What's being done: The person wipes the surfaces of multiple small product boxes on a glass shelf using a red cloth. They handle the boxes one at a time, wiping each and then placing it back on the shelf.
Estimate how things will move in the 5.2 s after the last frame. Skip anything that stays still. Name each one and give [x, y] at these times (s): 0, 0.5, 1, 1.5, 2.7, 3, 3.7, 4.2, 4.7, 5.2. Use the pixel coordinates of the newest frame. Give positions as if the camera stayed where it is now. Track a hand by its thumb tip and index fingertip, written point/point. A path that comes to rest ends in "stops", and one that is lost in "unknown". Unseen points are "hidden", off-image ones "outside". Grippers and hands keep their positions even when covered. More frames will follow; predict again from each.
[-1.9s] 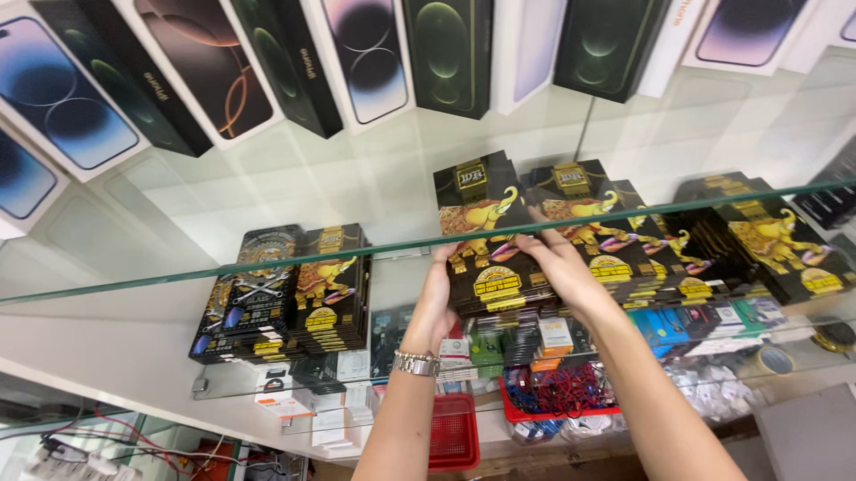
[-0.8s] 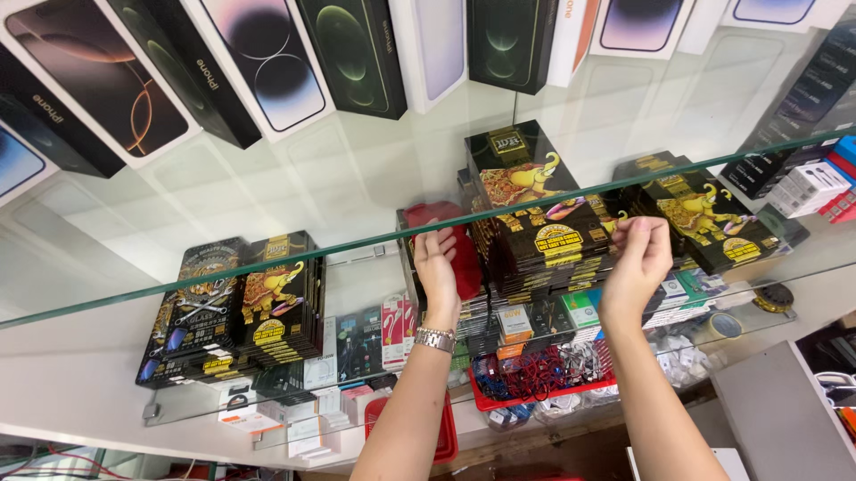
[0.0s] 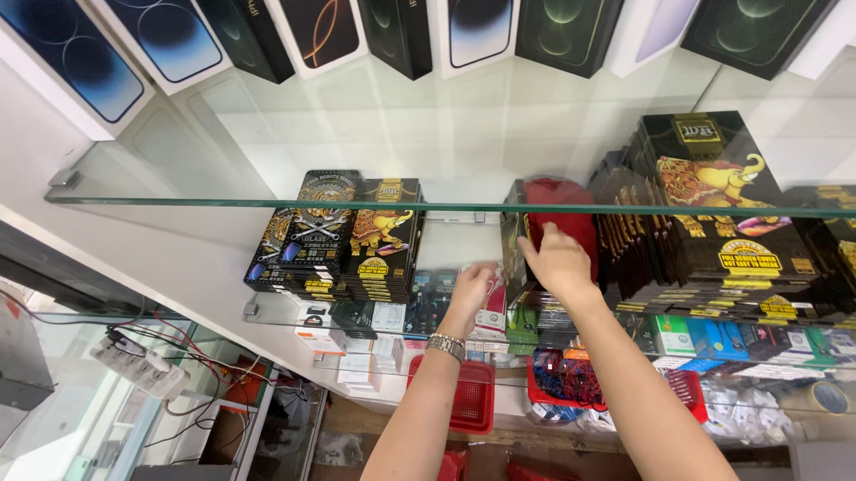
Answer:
red cloth: [559, 220] [555, 211] [483, 213] [467, 250] [464, 249] [471, 281] [469, 292] [513, 354] [804, 367] [822, 286]
black box with gold elephant: [722, 196] [722, 196] [722, 196] [722, 196] [722, 196] [722, 196] [722, 196] [722, 196] [683, 201] [588, 210]
left hand: [487, 272]/[494, 266] [544, 288]/[510, 249] [460, 275]/[454, 259] [441, 270]/[441, 252] [413, 259]/[393, 219] [413, 257]/[393, 216] [416, 241]/[414, 227] [504, 240]/[505, 232] [713, 205]/[647, 205] [585, 215]/[605, 208]
right hand: [521, 245]/[544, 234] [544, 253]/[558, 212] [502, 236]/[512, 202] [446, 259]/[443, 226] [429, 243]/[432, 221] [439, 280]/[436, 255] [431, 303]/[430, 276] [477, 367]/[459, 347] [808, 329]/[780, 306] [852, 307]/[854, 262]

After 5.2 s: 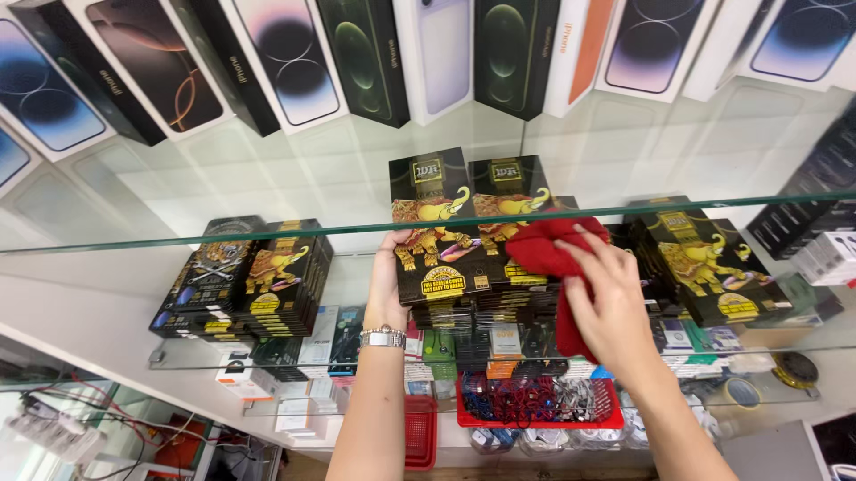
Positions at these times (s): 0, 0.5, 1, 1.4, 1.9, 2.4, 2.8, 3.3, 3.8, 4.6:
red cloth: [559, 265] [382, 298] [387, 289] [409, 315] [380, 309] [424, 282] [449, 267] [450, 282] stops
black box with gold elephant: [436, 227] [379, 291] [380, 342] [373, 298] [341, 277] [369, 291] [349, 294] [372, 287] [379, 283] [372, 285]
left hand: [406, 229]/[427, 222] [308, 291]/[346, 276] [370, 334]/[373, 311] [360, 301]/[362, 285] [325, 288]/[338, 279] [338, 286]/[346, 273] [334, 290]/[318, 274] [362, 284]/[343, 273] [372, 288]/[355, 277] [361, 300]/[350, 286]
right hand: [571, 277]/[565, 243] [343, 287]/[328, 252] [358, 258]/[367, 227] [396, 269]/[418, 249] [374, 332]/[366, 302] [414, 266]/[419, 240] [413, 286]/[413, 262] [377, 332]/[369, 303] [381, 324]/[374, 298] [383, 334]/[371, 306]

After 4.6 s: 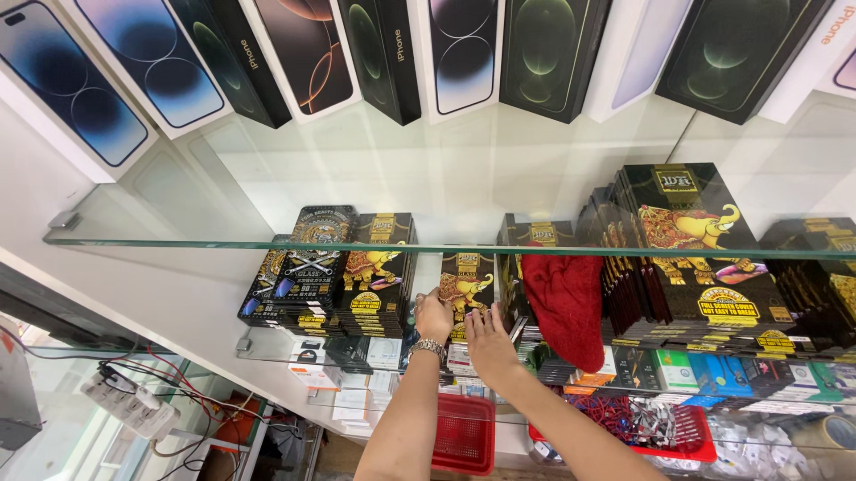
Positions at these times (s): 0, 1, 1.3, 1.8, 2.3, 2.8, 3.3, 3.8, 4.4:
red cloth: [564, 305] [564, 305] [590, 280] [532, 263] [557, 300] [524, 268] [541, 245] [544, 299] [554, 274]
black box with gold elephant: [465, 291] [472, 292] [482, 298] [482, 298] hidden hidden hidden hidden hidden
black box with gold elephant: [701, 246] [701, 246] [701, 246] [680, 243] [502, 260] [516, 303] [508, 313] [447, 249] [450, 270]
left hand: [449, 305]/[436, 288] [494, 258]/[484, 247] [603, 246]/[596, 239] [661, 233]/[622, 243] [476, 260]/[495, 254] [469, 277]/[484, 273] [489, 297]/[497, 286] [433, 249]/[423, 236] [433, 257]/[422, 249]
right hand: [482, 349]/[469, 316] [522, 297]/[523, 281] [554, 330]/[561, 286] [546, 331]/[559, 288] [570, 302]/[564, 280] [500, 300]/[494, 257] [558, 238]/[560, 229] [539, 305]/[557, 276] [547, 282]/[548, 246]

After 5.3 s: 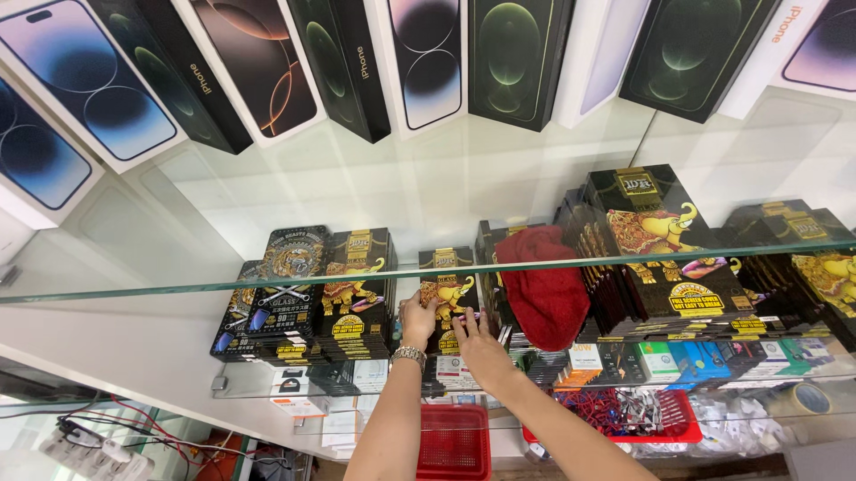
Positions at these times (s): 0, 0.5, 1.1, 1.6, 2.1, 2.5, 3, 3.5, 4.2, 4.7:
red cloth: [543, 285] [543, 285] [543, 276] [567, 269] [503, 328] [553, 263] [521, 283] [501, 322] [540, 335] [568, 302]
black box with gold elephant: [447, 291] [453, 289] [480, 311] hidden hidden hidden hidden hidden hidden hidden
black box with gold elephant: [665, 242] [665, 242] [674, 247] [528, 261] [467, 310] [494, 348] [491, 348] [462, 282] [464, 290] [450, 282]
left hand: [434, 300]/[418, 291] [438, 277]/[426, 275] [663, 235]/[624, 249] [490, 253]/[511, 248] [423, 297]/[457, 283] [496, 342]/[493, 325] [485, 335]/[486, 322] [420, 277]/[444, 263] [440, 280]/[446, 274] [420, 269]/[425, 262]
right hand: [479, 352]/[459, 318] [467, 328]/[468, 308] [567, 334]/[568, 323] [548, 321]/[553, 282] [494, 374]/[490, 326] [538, 260]/[544, 214] [520, 275]/[529, 240] [474, 351]/[474, 299] [526, 318]/[529, 274] [547, 299]/[559, 266]

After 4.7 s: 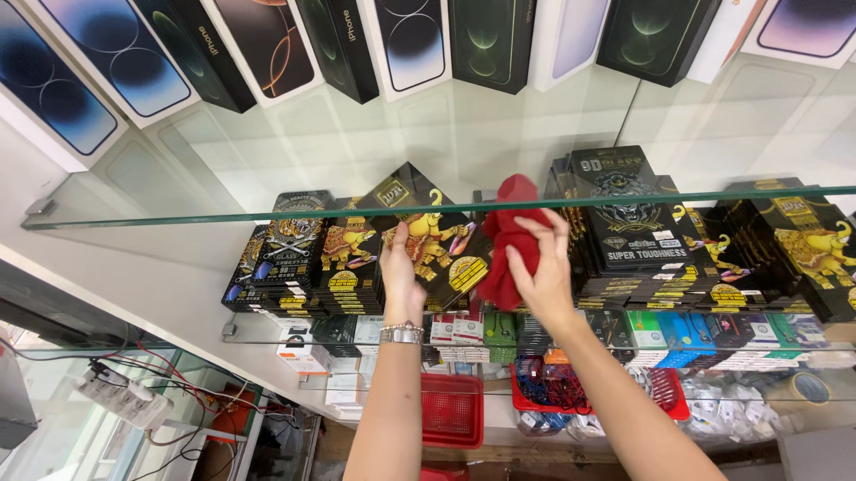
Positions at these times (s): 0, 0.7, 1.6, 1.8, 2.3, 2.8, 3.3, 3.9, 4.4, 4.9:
red cloth: [512, 243] [521, 229] [521, 229] [521, 229] [521, 229] [547, 259] [450, 277] [487, 267] [450, 293] [491, 304]
black box with gold elephant: [428, 238] [443, 257] stops
black 9D Glass box with silver emblem: [627, 208] [627, 208] [627, 208] [627, 208] [636, 207] [448, 243] [444, 257] [479, 329] [429, 272] [409, 268]
left hand: [400, 224]/[408, 219] [433, 252]/[419, 243] [450, 209]/[444, 197] [574, 200]/[573, 197] [616, 204]/[588, 186] [433, 236]/[440, 232] [398, 241]/[447, 228] [479, 306]/[484, 286] [408, 269]/[434, 262] [387, 257]/[394, 250]
right hand: [509, 251]/[522, 222] [446, 319]/[441, 273] [490, 246]/[493, 241] [582, 230]/[585, 215] [672, 228]/[686, 215] [518, 261]/[530, 221] [446, 315]/[435, 266] [479, 262]/[487, 223] [443, 318]/[445, 282] [490, 290]/[498, 256]

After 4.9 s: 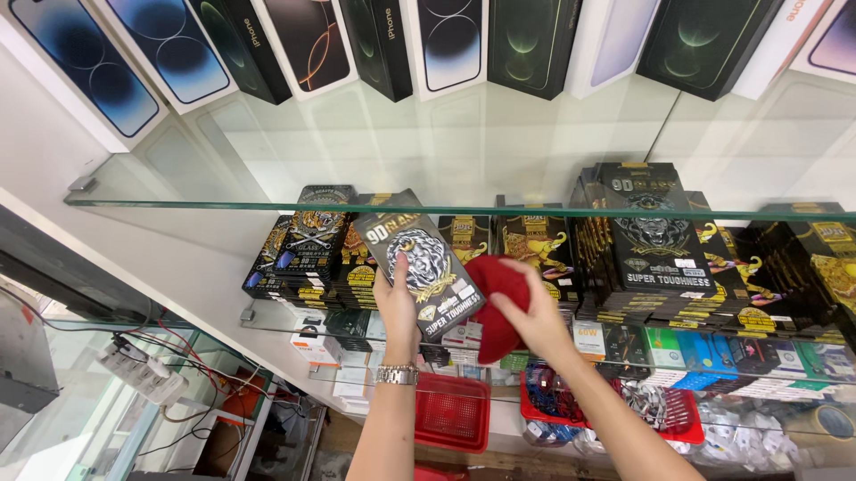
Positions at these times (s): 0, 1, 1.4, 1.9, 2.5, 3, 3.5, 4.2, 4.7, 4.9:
red cloth: [498, 305] [539, 292] [554, 255] [554, 274] [554, 274] [554, 274] [554, 274] [465, 271] [552, 226] [555, 257]
black 9D Glass box with silver emblem: [419, 265] [431, 240] [443, 265] [457, 247] [458, 243] [468, 258] stops
black 9D Glass box with silver emblem: [653, 227] [653, 227] [653, 227] [653, 227] [653, 227] [663, 226] [577, 205] [456, 250] [497, 296] [498, 257]
left hand: [398, 252]/[405, 245] [409, 231]/[411, 231] [435, 256]/[420, 241] [450, 250]/[434, 239] [459, 237]/[433, 215] [637, 237]/[621, 234] [525, 200]/[530, 196] [417, 229]/[463, 220] [483, 269]/[493, 264] [475, 248]/[460, 239]
right hand: [498, 292]/[508, 258] [541, 263]/[532, 247] [501, 268]/[505, 243] [453, 289]/[473, 275] [463, 262]/[474, 248] [715, 242]/[716, 243] [624, 241]/[619, 215] [462, 300]/[462, 256] [575, 204]/[575, 185] [549, 217]/[516, 220]

